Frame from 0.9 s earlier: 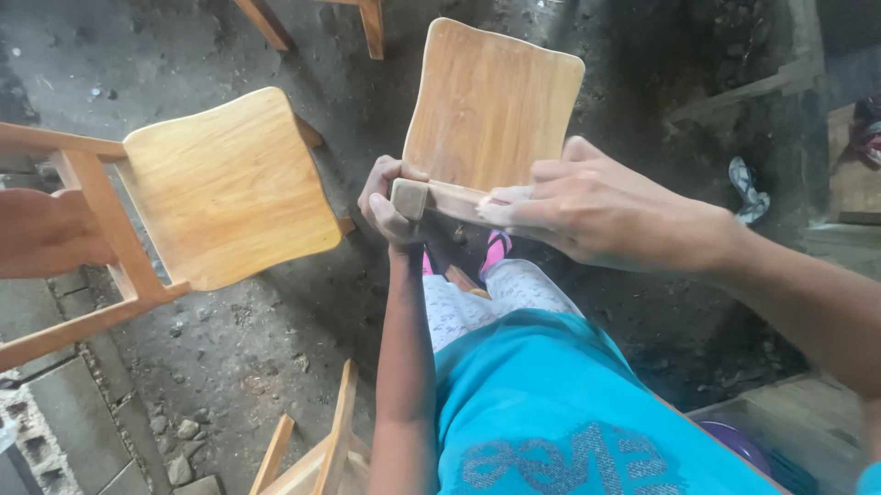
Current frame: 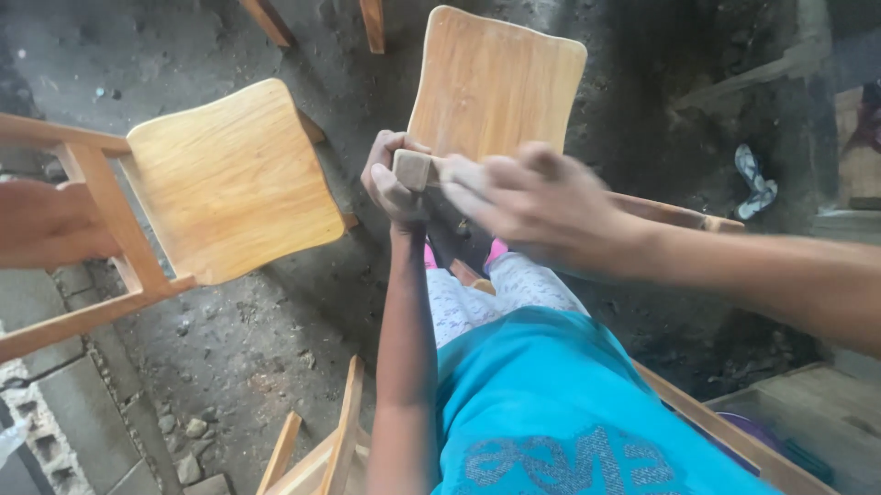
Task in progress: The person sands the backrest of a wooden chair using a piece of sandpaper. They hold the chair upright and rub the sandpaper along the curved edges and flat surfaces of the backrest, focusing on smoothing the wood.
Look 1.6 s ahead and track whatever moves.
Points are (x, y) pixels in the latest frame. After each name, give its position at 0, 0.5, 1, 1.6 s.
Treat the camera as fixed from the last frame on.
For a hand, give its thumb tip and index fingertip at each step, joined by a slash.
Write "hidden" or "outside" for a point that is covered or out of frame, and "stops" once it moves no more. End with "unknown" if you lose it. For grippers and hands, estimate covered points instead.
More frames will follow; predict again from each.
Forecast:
small piece of sandpaper: (465, 179) (492, 163) (454, 157) (493, 159)
right hand: (490, 196)/(462, 182) (514, 194)/(478, 175) (457, 183)/(454, 180) (513, 188)/(523, 191)

